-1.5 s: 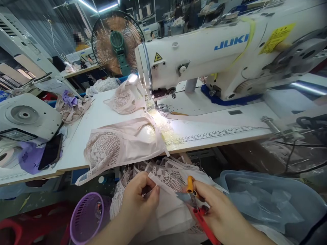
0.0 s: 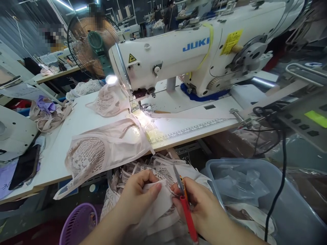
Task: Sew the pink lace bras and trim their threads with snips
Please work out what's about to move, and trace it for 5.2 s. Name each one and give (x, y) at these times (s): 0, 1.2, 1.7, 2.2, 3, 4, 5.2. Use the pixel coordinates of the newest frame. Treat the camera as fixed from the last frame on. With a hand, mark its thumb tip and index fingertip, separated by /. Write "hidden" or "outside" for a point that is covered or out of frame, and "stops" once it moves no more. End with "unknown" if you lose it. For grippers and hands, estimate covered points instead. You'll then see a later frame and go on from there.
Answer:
red and orange scissors: (184, 201) hidden hidden (218, 169) (203, 176) (206, 189) hidden
pink lace bra: (159, 214) (159, 203) (154, 208) (156, 208) (162, 198) (173, 204) (175, 211)
left hand: (161, 182)/(156, 188) (159, 184)/(164, 178) (153, 176)/(158, 182) (148, 182)/(153, 183) (143, 179)/(148, 182) (169, 177)/(165, 185) (175, 184)/(174, 189)

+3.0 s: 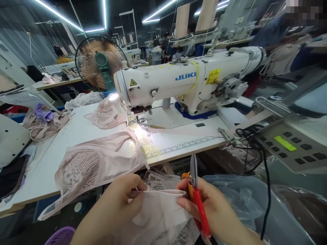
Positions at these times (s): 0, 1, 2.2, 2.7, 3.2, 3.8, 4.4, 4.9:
red and orange scissors: (195, 194) (198, 208) hidden hidden (209, 220) (194, 213) (196, 226) (198, 228)
pink lace bra: (156, 218) (163, 226) (172, 235) (172, 234) (169, 232) (161, 239) (156, 234) (157, 232)
left hand: (138, 196)/(143, 200) (163, 195)/(159, 203) (169, 203)/(168, 208) (169, 202)/(167, 206) (168, 200)/(166, 204) (171, 218)/(169, 212) (168, 212)/(168, 210) (168, 209)/(167, 208)
right hand: (177, 197)/(179, 194) (180, 215)/(182, 205) unknown

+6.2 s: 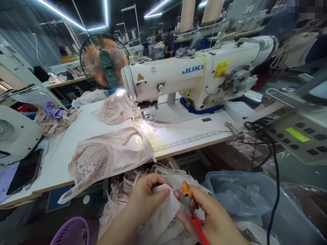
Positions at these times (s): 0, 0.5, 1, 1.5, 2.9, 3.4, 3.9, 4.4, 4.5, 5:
red and orange scissors: (192, 212) (214, 173) (199, 159) (191, 151) hidden hidden (195, 187) (181, 180) (181, 180) (178, 178)
pink lace bra: (159, 218) (148, 204) (149, 204) (151, 205) hidden hidden hidden hidden hidden hidden
pink lace bra: (107, 155) (107, 155) (107, 155) (109, 159) (149, 230) (163, 219) (172, 222) (169, 226) (169, 226) (168, 212)
left hand: (171, 192)/(168, 189) (130, 229)/(139, 199) unknown
right hand: (181, 211)/(184, 211) (181, 179)/(189, 181) unknown

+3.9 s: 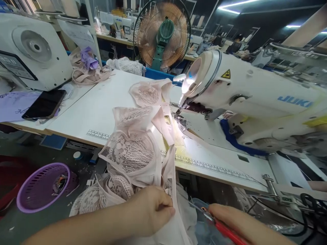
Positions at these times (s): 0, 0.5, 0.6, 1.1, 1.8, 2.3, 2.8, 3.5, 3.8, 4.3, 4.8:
red and orange scissors: (217, 223) (211, 210) (212, 211) (223, 215) (207, 213) (193, 201) (209, 231) (225, 244) outside (215, 237) outside
pink lace bra: (169, 235) (162, 236) (163, 236) (180, 230) (175, 230) (147, 219) (175, 227) (172, 225) outside (180, 234) (214, 244)
left hand: (172, 212)/(162, 218) (168, 212)/(160, 218) (167, 212)/(160, 218) (183, 212)/(187, 230) (170, 200)/(178, 165) (194, 244)/(232, 236) (179, 202)/(176, 170) (167, 187)/(167, 168) (214, 242)/(217, 238) (206, 214)/(194, 215) (243, 231)/(218, 224)
right hand: (217, 243)/(213, 233) (204, 235)/(216, 213) (205, 238)/(217, 212) outside/(198, 208) (191, 224)/(197, 219) (200, 219)/(206, 211) (195, 233)/(203, 228) (207, 223)/(205, 232) (203, 234)/(212, 244) (202, 237)/(208, 230) outside

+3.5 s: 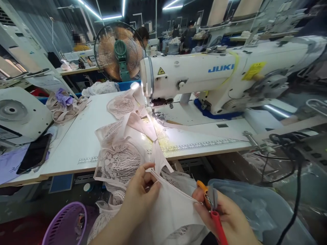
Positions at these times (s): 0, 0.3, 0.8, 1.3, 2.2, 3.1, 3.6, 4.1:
red and orange scissors: (213, 211) (207, 214) (202, 207) (234, 205) (236, 218) (316, 210) hidden hidden
pink lace bra: (171, 214) (188, 234) (172, 218) (197, 214) (192, 214) (171, 205) (162, 217) (153, 232)
pink lace bra: (123, 162) (123, 162) (123, 162) (123, 162) (123, 162) (123, 162) (123, 162) (134, 167)
left hand: (156, 182)/(153, 165) (193, 212)/(199, 207) (184, 191)/(178, 196) (208, 191)/(194, 194) (202, 190)/(193, 194) (151, 221)/(163, 189) unknown
right hand: (194, 199)/(197, 208) (193, 210)/(202, 216) (189, 213)/(195, 204) (229, 232)/(215, 214) (228, 228)/(252, 240) (245, 191)/(246, 192) unknown

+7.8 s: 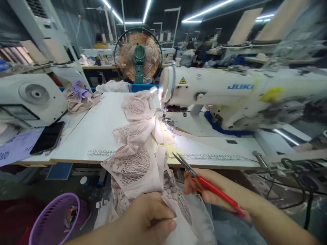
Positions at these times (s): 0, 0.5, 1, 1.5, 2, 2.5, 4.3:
red and orange scissors: (203, 182) (206, 228) (215, 213) (226, 194) (200, 196) (219, 215) (212, 224)
pink lace bra: (176, 228) (172, 233) outside outside (207, 239) (180, 215) (178, 222)
left hand: (179, 222)/(169, 239) (161, 206)/(167, 217) (167, 217)/(157, 207) (163, 194)/(178, 180) (185, 207)/(198, 196) (172, 180)/(158, 167) (180, 194)/(177, 203)
right hand: (203, 199)/(195, 195) (189, 219)/(197, 231) unknown

